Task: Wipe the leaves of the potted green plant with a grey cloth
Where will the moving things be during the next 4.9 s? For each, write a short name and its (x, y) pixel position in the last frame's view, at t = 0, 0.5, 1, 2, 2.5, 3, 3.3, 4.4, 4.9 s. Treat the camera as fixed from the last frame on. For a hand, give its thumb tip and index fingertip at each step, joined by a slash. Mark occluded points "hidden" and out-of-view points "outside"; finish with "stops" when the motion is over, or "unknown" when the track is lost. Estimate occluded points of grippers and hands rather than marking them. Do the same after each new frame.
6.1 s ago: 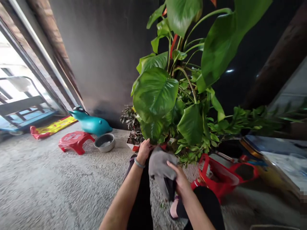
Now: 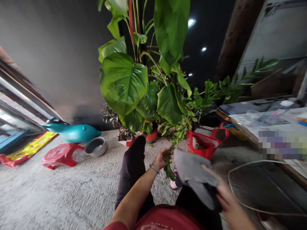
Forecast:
grey cloth: (193, 174) (172, 167) (184, 131) (173, 157) (168, 168) (150, 103) (155, 154) (144, 137) (200, 104)
left hand: (166, 147)/(171, 148) (162, 149)/(169, 149) (162, 149)/(169, 150) (161, 148)/(169, 152) (153, 146)/(155, 148) (133, 125)/(132, 126) (133, 125)/(133, 127) (142, 129)/(143, 132) (169, 124)/(170, 123)
right hand: (201, 166)/(200, 166) (179, 168)/(180, 168) (183, 132)/(185, 135) unknown

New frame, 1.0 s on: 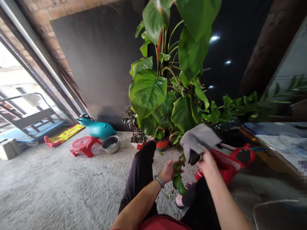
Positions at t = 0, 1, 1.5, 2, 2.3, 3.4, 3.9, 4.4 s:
grey cloth: (198, 141) (183, 166) (176, 177) (166, 110) (165, 158) (157, 140) (216, 117) (209, 147)
left hand: (172, 158)/(180, 160) (171, 156)/(179, 162) (164, 153)/(165, 155) (148, 128)/(147, 129) (147, 129)/(147, 130) (156, 134)/(156, 136) (182, 133)/(183, 131) (176, 131)/(177, 128)

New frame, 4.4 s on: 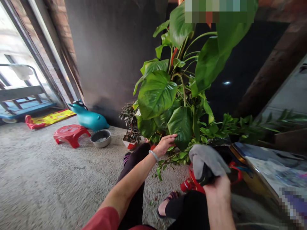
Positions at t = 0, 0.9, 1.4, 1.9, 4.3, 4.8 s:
grey cloth: (207, 162) (183, 147) (173, 150) (165, 154) (148, 112) (151, 125)
left hand: (176, 139)/(177, 136) (177, 141)/(175, 142) (176, 141)/(175, 142) (164, 160)/(163, 151) (142, 115)/(148, 103) (139, 126)/(152, 116)
right hand: (218, 156)/(213, 154) (195, 143)/(193, 141) unknown

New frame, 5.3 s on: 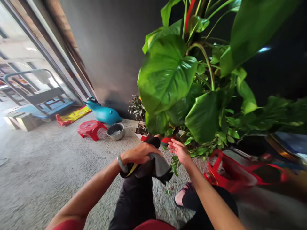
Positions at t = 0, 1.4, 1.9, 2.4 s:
grey cloth: (156, 167) (173, 116) (177, 116) (158, 164)
left hand: (147, 154)/(162, 156) (163, 118)/(170, 114) (156, 124)/(174, 108) (154, 158)/(165, 155)
right hand: (172, 143)/(172, 140) (173, 129)/(176, 130) (175, 130)/(178, 132) (177, 144)/(180, 144)

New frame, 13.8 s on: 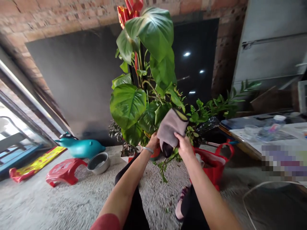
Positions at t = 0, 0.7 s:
left hand: (165, 133)/(163, 133) (164, 136)/(161, 139)

